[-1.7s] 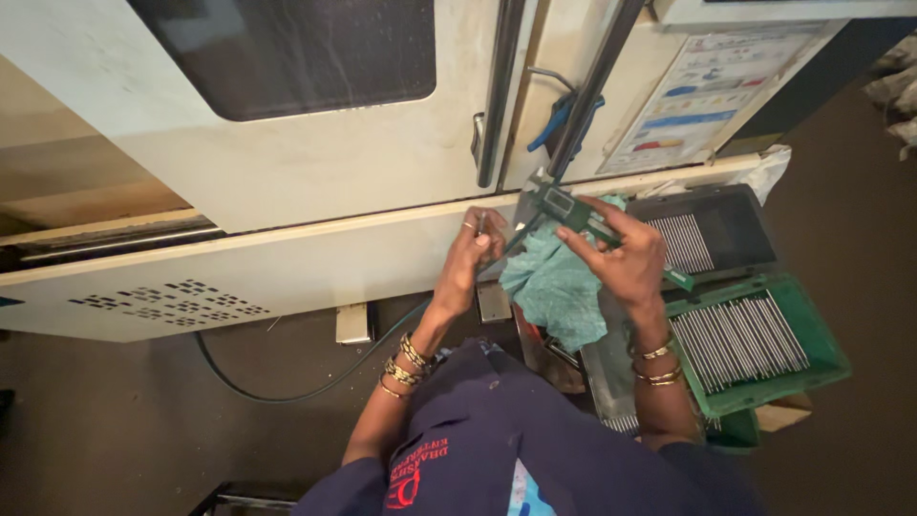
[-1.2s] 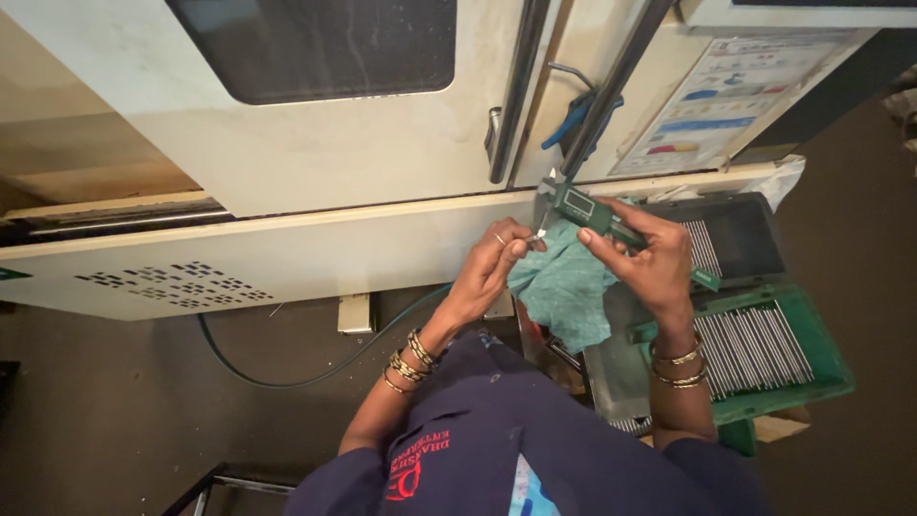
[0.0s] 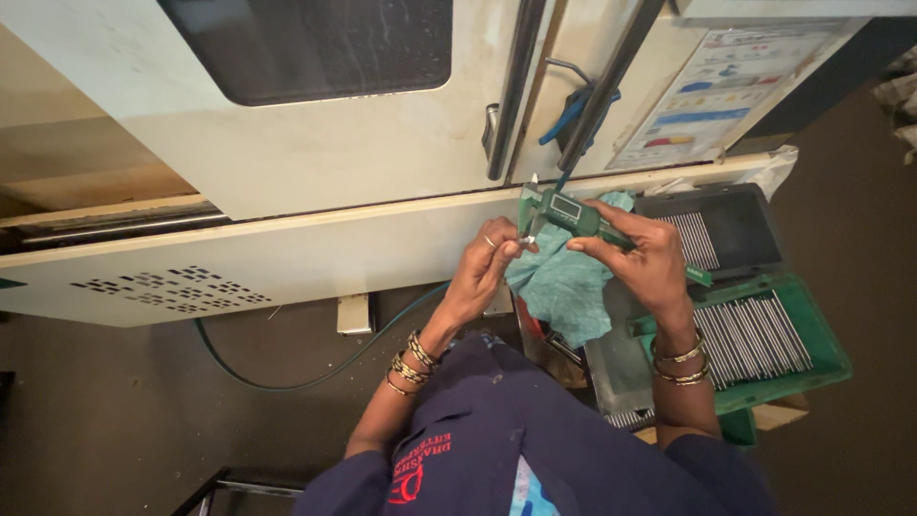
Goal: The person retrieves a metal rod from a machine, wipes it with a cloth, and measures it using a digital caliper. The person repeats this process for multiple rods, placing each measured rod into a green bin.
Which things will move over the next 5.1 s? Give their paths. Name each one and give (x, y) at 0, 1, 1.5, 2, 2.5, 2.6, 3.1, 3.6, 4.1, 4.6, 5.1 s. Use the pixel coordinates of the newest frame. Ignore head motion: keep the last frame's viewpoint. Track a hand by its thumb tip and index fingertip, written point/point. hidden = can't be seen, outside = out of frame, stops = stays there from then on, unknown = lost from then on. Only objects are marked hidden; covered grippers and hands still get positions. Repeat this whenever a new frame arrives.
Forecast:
thin metal rod: (524, 242) (514, 253) (519, 251) (516, 253) (515, 257) (515, 257) (514, 254) (512, 253) (511, 253) (488, 257) (480, 247)
left hand: (516, 241)/(527, 249) (512, 251)/(520, 252) (514, 253)/(522, 252) (513, 256)/(522, 253) (514, 260)/(525, 255) (514, 259)/(526, 255) (513, 258)/(524, 255) (512, 254)/(522, 253) (511, 252)/(521, 254) (520, 255)/(500, 259) (522, 225)/(527, 217)
right hand: (571, 245)/(585, 199) (567, 257)/(589, 204) (575, 248)/(593, 199) (572, 259)/(594, 204) (568, 264)/(589, 207) (567, 264)/(588, 206) (565, 262)/(587, 204) (566, 259)/(588, 203) (564, 258)/(588, 203) (585, 241)/(606, 201) (572, 251)/(590, 206)

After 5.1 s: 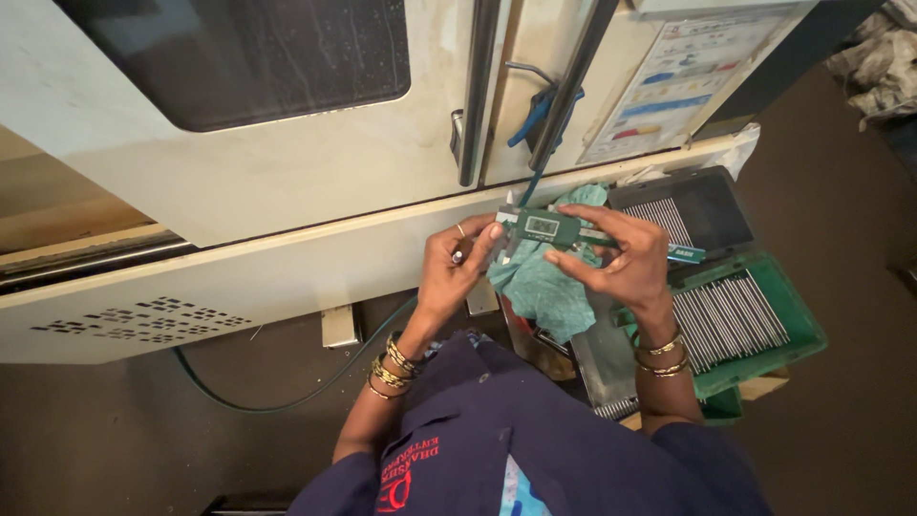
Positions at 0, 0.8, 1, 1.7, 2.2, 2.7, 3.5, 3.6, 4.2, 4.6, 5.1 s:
green digital caliper: (563, 231) (530, 248) (532, 246) (541, 237) stops
left hand: (498, 230)/(503, 221) (462, 186)/(486, 181) (466, 186)/(494, 184) (494, 234)/(516, 215) (502, 249)/(515, 216) (502, 247)/(514, 217) (497, 243)/(506, 220) (497, 242)/(507, 220) (499, 240)/(517, 225) (493, 236)/(519, 226) (489, 230)/(512, 219)
right hand: (550, 253)/(564, 206) (518, 266)/(525, 227) (519, 266)/(529, 225) (533, 245)/(535, 215) (526, 252)/(536, 217) (524, 251)/(536, 216) (529, 251)/(537, 212) (529, 249)/(536, 212) (526, 253)/(545, 226) (528, 256)/(541, 221) (522, 254)/(537, 215)

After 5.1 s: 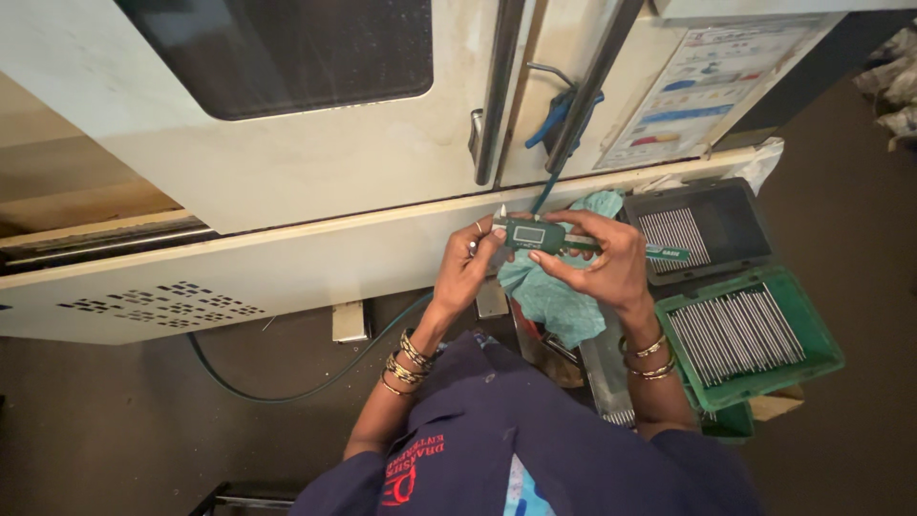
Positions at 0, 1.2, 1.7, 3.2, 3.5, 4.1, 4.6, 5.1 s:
green digital caliper: (553, 238) (560, 230) (564, 227) (564, 224) (561, 229) (558, 214) (556, 218) (560, 227)
thin metal rod: (473, 247) (462, 249) (461, 241) (502, 244) (497, 249) (499, 239) (495, 242) (494, 251)
left hand: (503, 230)/(526, 219) (493, 222)/(503, 239) (484, 239)/(494, 238) (505, 239)/(525, 236) (504, 247)/(524, 238) (492, 248)/(521, 232) (483, 249)/(515, 237) (490, 253)/(512, 249)
right hand: (535, 254)/(551, 216) (546, 244)/(565, 210) (551, 242)/(571, 205) (547, 252)/(569, 201) (544, 258)/(569, 206) (559, 239)/(568, 196) (556, 241)/(565, 197) (558, 251)/(570, 206)

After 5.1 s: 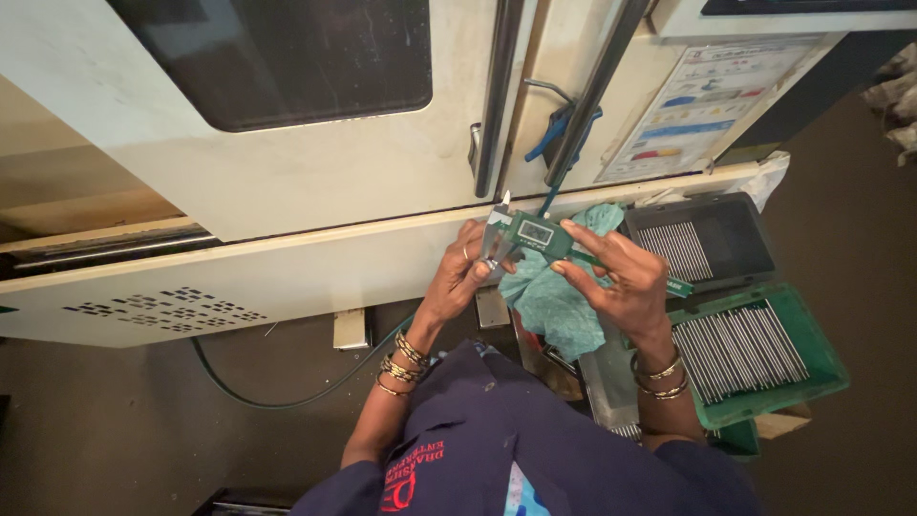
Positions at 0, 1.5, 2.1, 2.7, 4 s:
thin metal rod: (491, 264) (477, 254) stops
left hand: (487, 266)/(510, 262) (523, 248)/(511, 242) (523, 251)/(507, 248) stops

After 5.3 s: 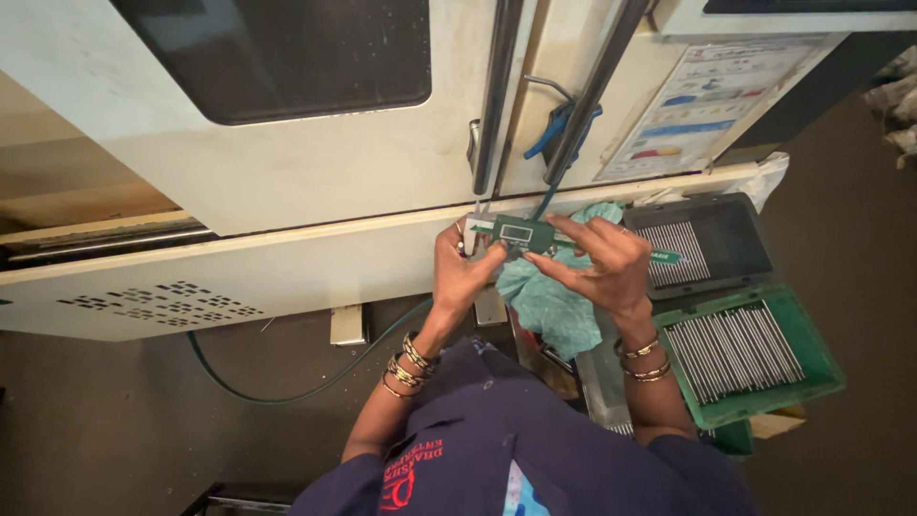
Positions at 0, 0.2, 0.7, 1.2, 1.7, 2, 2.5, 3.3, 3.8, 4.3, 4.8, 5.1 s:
green digital caliper: (543, 238) (543, 234) (570, 218) (564, 227) (578, 218) (574, 225) (577, 225) (580, 240) (577, 246) (574, 250) stops
thin metal rod: (461, 247) (463, 245) (488, 249) (496, 249) (490, 230) (511, 238) (513, 238) (510, 261) (505, 268) (503, 273) (496, 270) (498, 267)
left hand: (505, 241)/(501, 233) (505, 243)/(501, 233) (491, 253)/(506, 224) (497, 255)/(515, 220) (493, 249)/(508, 223) (504, 240)/(522, 243) (499, 236)/(526, 232) (503, 261)/(522, 260) (498, 268)/(521, 267) (495, 271)/(514, 271) (492, 266)/(507, 269) (491, 263)/(512, 267)
right hand: (533, 251)/(553, 215) (535, 251)/(554, 213) (557, 235)/(581, 197) (549, 250)/(569, 205) (570, 240)/(584, 200) (575, 247)/(581, 209) (577, 250)/(586, 210) (576, 267)/(599, 221) (573, 273)/(597, 227) (570, 275)/(593, 232) (567, 272)/(589, 230) (566, 267)/(590, 225)

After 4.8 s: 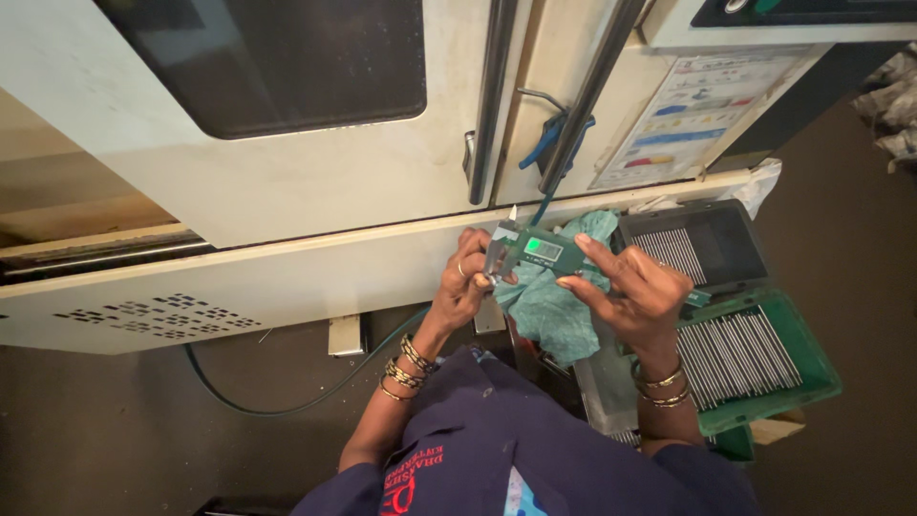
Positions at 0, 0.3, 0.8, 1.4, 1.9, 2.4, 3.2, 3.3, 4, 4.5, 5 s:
green digital caliper: (566, 257) (565, 254) (565, 251) (572, 247) (554, 253) stops
thin metal rod: (493, 280) (495, 276) (494, 272) (494, 265) (467, 241) (470, 253) (469, 256) (469, 255) (467, 252) (470, 256) (467, 248)
left hand: (490, 275)/(504, 278) (488, 273)/(509, 276) (489, 271)/(507, 273) (485, 266)/(502, 262) (515, 256)/(510, 242) (512, 254)/(500, 243) (509, 256)/(494, 240) (509, 255)/(496, 239) (510, 256)/(501, 242) (509, 254)/(494, 230) (510, 255)/(506, 242)
right hand: (563, 281)/(584, 239) (562, 275)/(586, 233) (558, 272)/(584, 231) (564, 261)/(587, 225) (549, 267)/(565, 229) (544, 270)/(558, 234) stops

